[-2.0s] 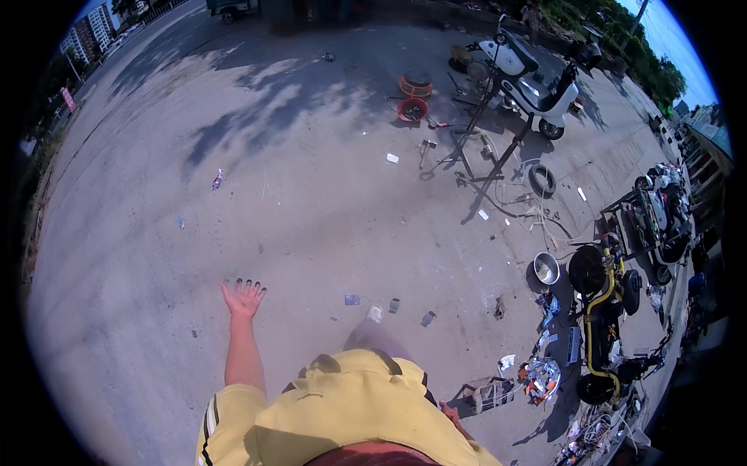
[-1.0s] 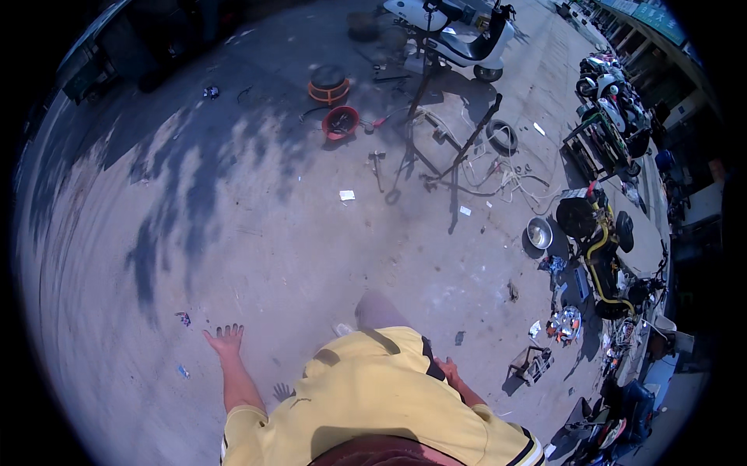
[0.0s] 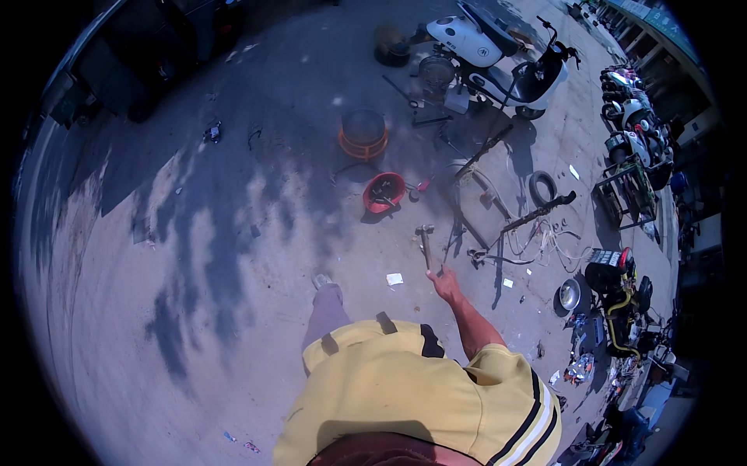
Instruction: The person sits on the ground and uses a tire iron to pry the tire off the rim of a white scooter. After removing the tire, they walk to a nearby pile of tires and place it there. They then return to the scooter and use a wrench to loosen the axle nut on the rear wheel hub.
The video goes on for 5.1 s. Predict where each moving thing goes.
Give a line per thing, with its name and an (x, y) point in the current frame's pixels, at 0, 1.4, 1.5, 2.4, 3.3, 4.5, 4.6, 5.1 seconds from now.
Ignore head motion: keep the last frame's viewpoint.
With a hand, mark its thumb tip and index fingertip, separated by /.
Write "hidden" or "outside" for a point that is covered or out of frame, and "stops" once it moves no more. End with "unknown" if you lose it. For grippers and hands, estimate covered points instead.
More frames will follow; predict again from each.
right hand: (426, 274)/(444, 266) (371, 141)/(384, 146) (371, 143)/(386, 151) (341, 155)/(353, 177) (399, 111)/(404, 130) (342, 79)/(338, 95) (336, 81)/(333, 97) (360, 104)/(364, 120)

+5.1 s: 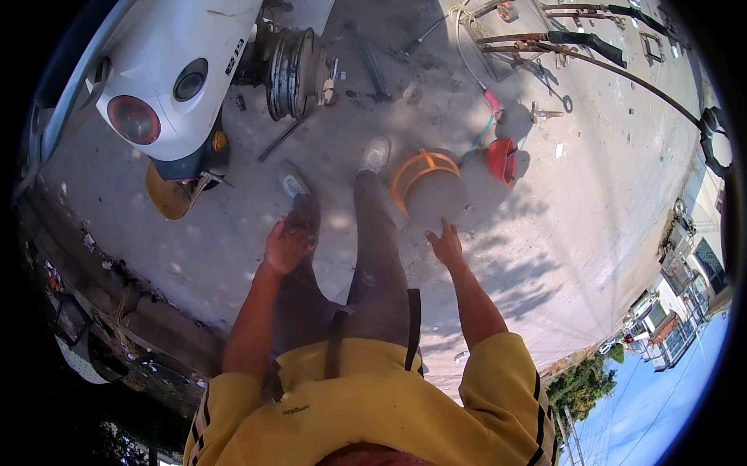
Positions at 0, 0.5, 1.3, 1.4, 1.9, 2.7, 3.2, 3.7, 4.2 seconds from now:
orange stool with dark round seat: (428, 186) (427, 189) (378, 217) (347, 216) (330, 223) stops
left hand: (280, 218)/(301, 224) (327, 227)/(344, 232) (304, 257)/(319, 255) (304, 259)/(318, 258) (303, 290)/(317, 287) (274, 132)/(258, 125) (289, 131)/(274, 119) (291, 133)/(271, 123) (299, 142)/(281, 129)
right hand: (426, 234)/(445, 218) (431, 173)/(445, 167) (381, 221)/(383, 219) (389, 206)/(391, 202) (328, 265)/(329, 256) (337, 156)/(335, 140) (333, 159)/(329, 143) (338, 172)/(335, 157) (326, 173)/(324, 163)

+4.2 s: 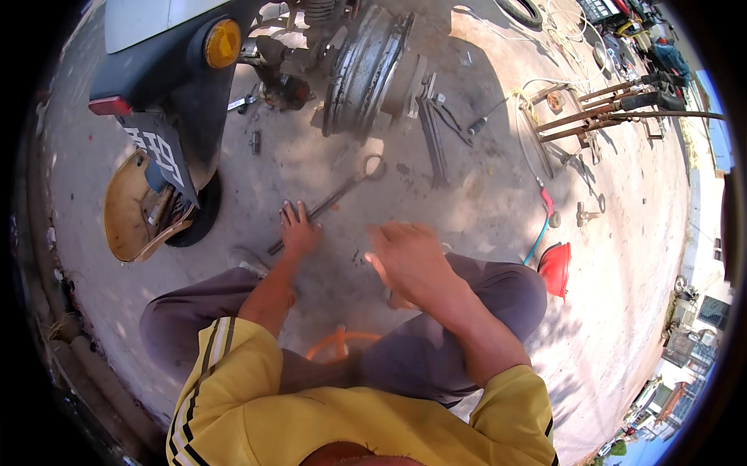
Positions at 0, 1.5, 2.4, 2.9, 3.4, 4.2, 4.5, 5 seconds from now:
long flat open-end wrench: (433, 144) (433, 144) (433, 144) (398, 156) (493, 215) (406, 279) (431, 279) (416, 309)
long ring wrench: (328, 204) (342, 202) (352, 213) stops
thin steel pry bar: (321, 209) (303, 191) stops
left hand: (316, 226)/(296, 201) (340, 257)/(337, 241) (414, 168)/(430, 157) (389, 174)/(396, 173) (457, 145)/(449, 137) (336, 108)/(325, 86) (337, 107)/(329, 93) (328, 109)/(313, 102)
right hand: (376, 258)/(377, 239) (380, 279)/(383, 257) (416, 292)/(424, 250) (427, 289)/(426, 248) (433, 244)/(466, 206) (399, 254)/(396, 261) (425, 248)/(417, 243) (397, 266)/(386, 249)

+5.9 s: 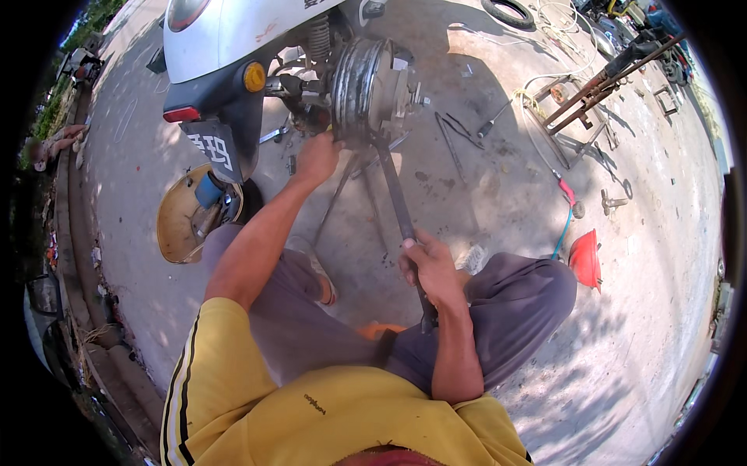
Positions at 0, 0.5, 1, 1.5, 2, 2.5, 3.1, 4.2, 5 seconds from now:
long flat open-end wrench: (405, 227) (403, 230) (405, 226) (408, 225) (425, 217) (418, 225) (444, 216) (407, 197) (391, 218)
left hand: (341, 143)/(334, 142) (337, 144)/(333, 138) (328, 151)/(326, 152) (330, 151)/(326, 153) (343, 145)/(336, 144) (347, 141)/(337, 144) (363, 180)/(357, 174) (399, 188)/(403, 179) (390, 173)/(391, 172)
right hand: (406, 240)/(398, 236) (407, 252)/(401, 240) (410, 255)/(405, 242) (414, 250)/(408, 237) (432, 230)/(423, 228) (417, 235)/(416, 229) (443, 217)/(439, 214) (395, 246)/(395, 235) (385, 247)/(378, 237)

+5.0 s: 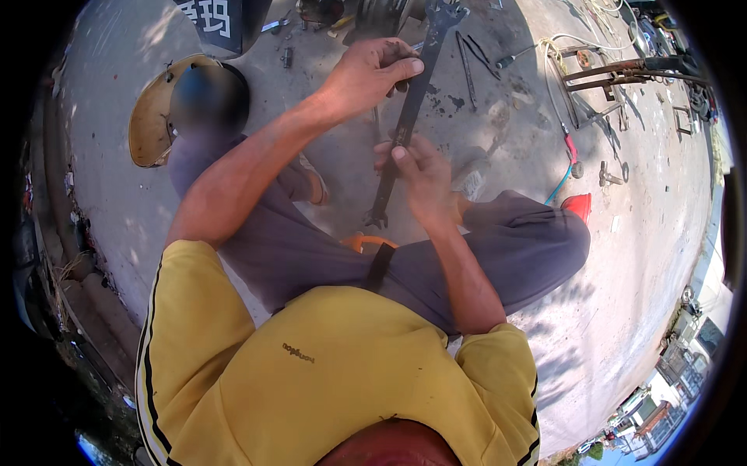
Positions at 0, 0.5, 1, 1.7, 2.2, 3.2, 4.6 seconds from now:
long flat open-end wrench: (407, 116) (400, 131) (406, 124) (475, 102) (478, 86) (474, 96) (436, 117)
left hand: (421, 66)/(419, 67) (414, 54)/(411, 61) (409, 63)/(408, 68) (437, 58)/(442, 67) (432, 51)/(438, 61) (428, 67)/(433, 80) (343, 16)/(338, 16)
right hand: (397, 147)/(388, 136) (399, 140)/(387, 134) (404, 148)/(393, 135) (495, 136)/(498, 114) (505, 115)/(504, 93) (505, 126)/(504, 104) (456, 159)/(444, 157)

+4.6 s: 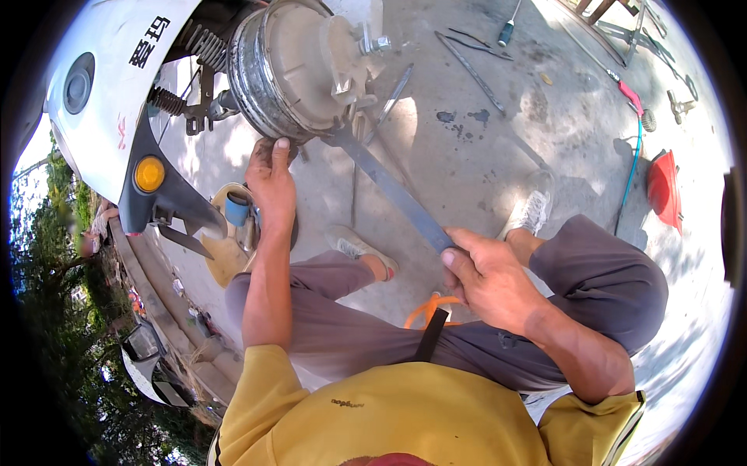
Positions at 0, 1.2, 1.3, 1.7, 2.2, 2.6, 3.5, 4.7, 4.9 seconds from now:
long flat open-end wrench: (414, 213) (428, 202) (429, 211) (432, 218) (423, 189) (436, 200) (429, 230) (379, 261) (369, 264)
left hand: (281, 139)/(283, 135) (294, 126)/(291, 119) (294, 123)/(290, 116) (289, 108)/(279, 100) (292, 83)/(281, 75) (299, 95)/(290, 85) (303, 95)/(293, 85) (309, 102)/(299, 92) (307, 103)/(297, 93)
right hand: (450, 258)/(442, 253) (441, 223)/(433, 214) (438, 220)/(430, 221) (434, 231)/(430, 217) (471, 267)/(469, 188) (472, 257)/(459, 198) (443, 276)/(441, 226) (384, 293)/(388, 261) (378, 299)/(382, 267)

